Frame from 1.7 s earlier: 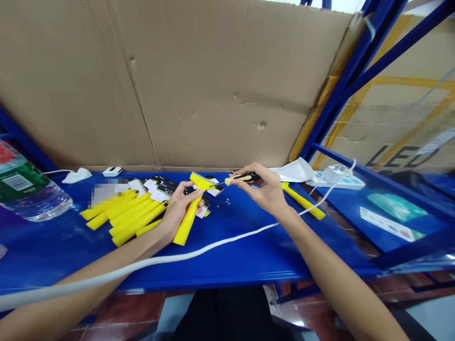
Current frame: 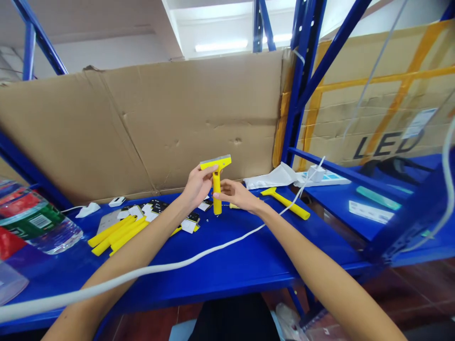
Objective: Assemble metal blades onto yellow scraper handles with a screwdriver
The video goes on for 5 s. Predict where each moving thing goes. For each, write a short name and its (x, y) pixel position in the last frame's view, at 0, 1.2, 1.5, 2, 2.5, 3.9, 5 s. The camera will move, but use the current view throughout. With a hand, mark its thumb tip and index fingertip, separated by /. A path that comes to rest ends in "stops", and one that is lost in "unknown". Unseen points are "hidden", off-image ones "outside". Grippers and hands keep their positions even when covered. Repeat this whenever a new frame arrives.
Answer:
yellow scraper with blade: (216, 184) (232, 174) (234, 170) (229, 179) (229, 176) (214, 201) (211, 210)
black and white card sleeve: hidden (198, 190) (206, 194) (218, 196) (214, 198) (213, 199) (213, 203)
left hand: (222, 169)/(214, 165) (199, 194)/(202, 182) (208, 204)/(214, 200) (208, 205)/(217, 206) (216, 202)/(207, 181) (215, 201)/(211, 196) (211, 202)/(217, 205)
right hand: (212, 194)/(214, 190) (227, 177)/(231, 170) (228, 173)/(235, 163) (226, 172)/(237, 170) (223, 174)/(227, 174) (228, 168)/(221, 173) (234, 175)/(222, 180)

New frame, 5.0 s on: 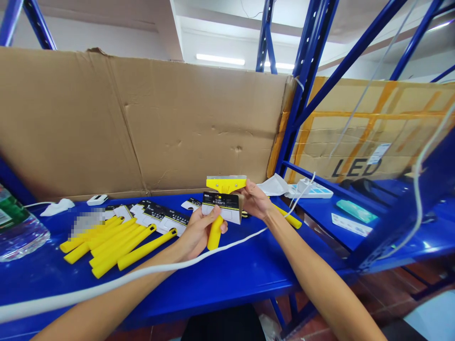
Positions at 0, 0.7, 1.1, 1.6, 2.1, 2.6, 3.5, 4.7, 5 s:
yellow scraper with blade: (220, 214) (219, 215) (217, 215) (213, 210) (203, 220) (207, 235) (212, 218) (167, 237) (168, 237)
black and white card sleeve: (221, 207) (217, 203) (217, 205) (213, 198) (205, 190) (212, 199) (221, 193) (186, 228) (187, 230)
left hand: (221, 205)/(224, 209) (219, 205)/(228, 221) (220, 208)/(227, 223) (216, 202)/(221, 214) (211, 190)/(216, 207) (219, 210)/(221, 230) (227, 210)/(205, 189) (182, 229)/(176, 213) (178, 228)/(175, 211)
right hand: (247, 181)/(231, 184) (243, 182)/(229, 188) (244, 188)/(232, 192) (235, 180)/(225, 183) (225, 188)/(219, 186) (218, 197)/(219, 196) (229, 182)/(229, 184) (246, 202)/(247, 198) (264, 203)/(266, 198)

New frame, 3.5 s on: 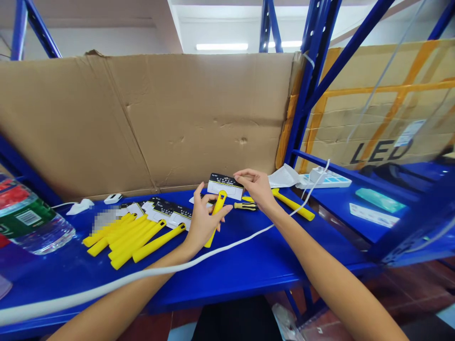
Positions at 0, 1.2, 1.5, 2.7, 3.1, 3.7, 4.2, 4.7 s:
yellow scraper with blade: (217, 212) (174, 231) (175, 231) (165, 246) stops
black and white card sleeve: (225, 187) (192, 223) (193, 224) (190, 221) stops
yellow scraper handle: (293, 205) (295, 206) (295, 206) (227, 221) (217, 215) (218, 219) (219, 223) (215, 232)
small yellow clamp plate: hidden (252, 199) (252, 199) (252, 199) (252, 199) (250, 196) (248, 180) (236, 178)
thin metal blade: hidden hidden hidden hidden hidden hidden (247, 188) (233, 189)
left hand: (232, 204)/(210, 184) (190, 223)/(183, 209) (186, 222)/(182, 206) (231, 214)/(226, 214) (227, 209)/(224, 209) (230, 211)/(229, 208) (231, 212)/(231, 211) (230, 213)/(227, 214)
right hand: (233, 175)/(234, 178) (254, 194)/(255, 190) (273, 195)/(275, 189) (218, 200)/(225, 195) (238, 177)/(239, 184) (253, 203)/(257, 202) (244, 186)/(246, 182) (232, 184)/(227, 187)

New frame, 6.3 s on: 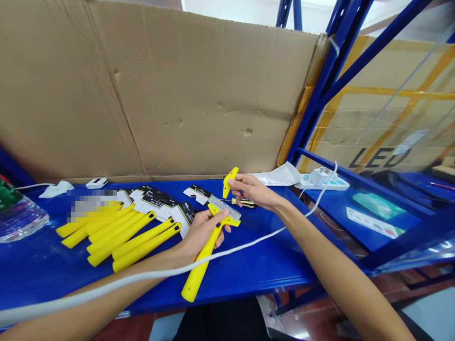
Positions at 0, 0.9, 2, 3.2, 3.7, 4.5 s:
yellow scraper handle: (207, 250) (215, 245) (215, 248) (215, 251) (215, 249) (213, 241)
small yellow clamp plate: (230, 182) (225, 207) (228, 212) (226, 211) (223, 210) (225, 205)
right hand: (228, 180)/(230, 189) (222, 206)/(218, 205) (226, 206)/(219, 195) (222, 203)/(220, 195) (223, 206)/(217, 200) (226, 201)/(223, 202)

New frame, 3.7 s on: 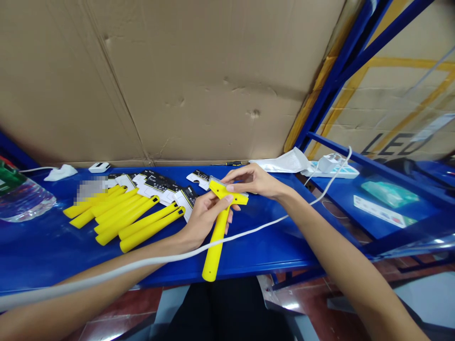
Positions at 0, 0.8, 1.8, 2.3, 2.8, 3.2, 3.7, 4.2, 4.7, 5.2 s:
yellow scraper handle: (219, 232) (218, 225) (207, 200) (206, 200) (200, 207) (200, 213) (204, 213) (205, 212) (201, 209) (192, 199)
small yellow clamp plate: (229, 194) (230, 191) (204, 164) (204, 166) (201, 173) (200, 181) (203, 181) (202, 182) (200, 177) (186, 169)
thin metal blade: (229, 187) (232, 184) (204, 155) (205, 159) (202, 166) (201, 174) (203, 175) (202, 176) (201, 172) (215, 175)
left hand: (234, 196)/(234, 197) (235, 193)/(236, 201) (211, 165)/(212, 172) (211, 169)/(212, 171) (207, 175)/(208, 180) (207, 179)/(208, 185) (210, 182)/(209, 188) (212, 182)/(212, 188) (207, 178)/(208, 183) (195, 169)/(194, 173)

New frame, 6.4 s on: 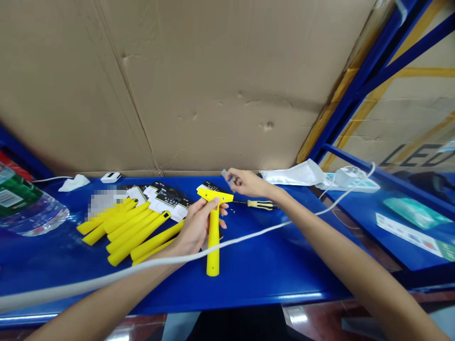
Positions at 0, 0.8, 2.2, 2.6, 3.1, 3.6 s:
yellow scraper handle: (214, 232) (226, 263) (227, 268) (228, 267) (228, 262) (226, 255)
small yellow clamp plate: (215, 196) (247, 228) (249, 233) (249, 232) (243, 223) (236, 215)
thin metal blade: (227, 176) (244, 185) (240, 211) (239, 212) (233, 209) (240, 206)
left hand: (223, 198)/(222, 203) (252, 231)/(248, 241) (255, 236)/(251, 244) (254, 234)/(249, 244) (250, 224)/(248, 232) (242, 216)/(241, 220)
right hand: (232, 187)/(225, 180) (242, 183)/(242, 186) (227, 203)/(227, 207) (227, 204)/(227, 209) (227, 202)/(231, 214) (232, 202)/(239, 217)

